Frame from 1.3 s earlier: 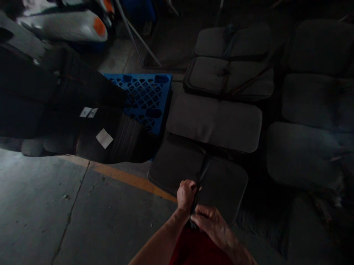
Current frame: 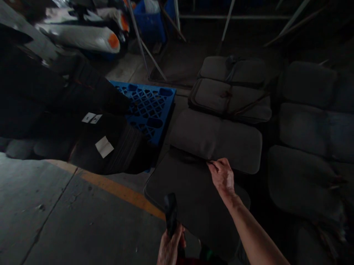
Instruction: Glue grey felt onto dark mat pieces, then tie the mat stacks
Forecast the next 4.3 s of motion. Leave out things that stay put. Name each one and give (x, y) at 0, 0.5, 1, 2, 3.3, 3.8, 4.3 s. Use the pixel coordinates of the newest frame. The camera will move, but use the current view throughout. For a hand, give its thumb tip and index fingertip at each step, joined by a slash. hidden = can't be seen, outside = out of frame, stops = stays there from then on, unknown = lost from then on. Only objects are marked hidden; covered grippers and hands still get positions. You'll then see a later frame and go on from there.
black tying strap: (171, 208) (170, 204) (178, 196) hidden hidden hidden hidden
grey felt sheet: (216, 141) (216, 141) (216, 141) (217, 133) (204, 195) (200, 201) (197, 198)
left hand: (181, 223)/(183, 242) (181, 217)/(183, 234) (185, 214)/(177, 199) (204, 161)/(206, 163) (182, 202)/(178, 196) (184, 222)/(178, 219) (179, 231)/(181, 230)
right hand: (209, 163)/(208, 165) (200, 164)/(199, 158) (234, 168)/(235, 154) (245, 152)/(240, 147) (221, 219)/(218, 209) (207, 172)/(211, 165) (206, 166)/(209, 162)

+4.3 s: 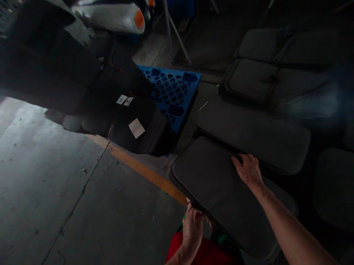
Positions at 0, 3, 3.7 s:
black tying strap: hidden (205, 199) (217, 206)
left hand: (198, 213)/(200, 212) (218, 213)/(216, 211) (221, 199)/(228, 197)
right hand: (233, 158)/(236, 156) (261, 159)/(257, 155) (243, 159)/(243, 160)

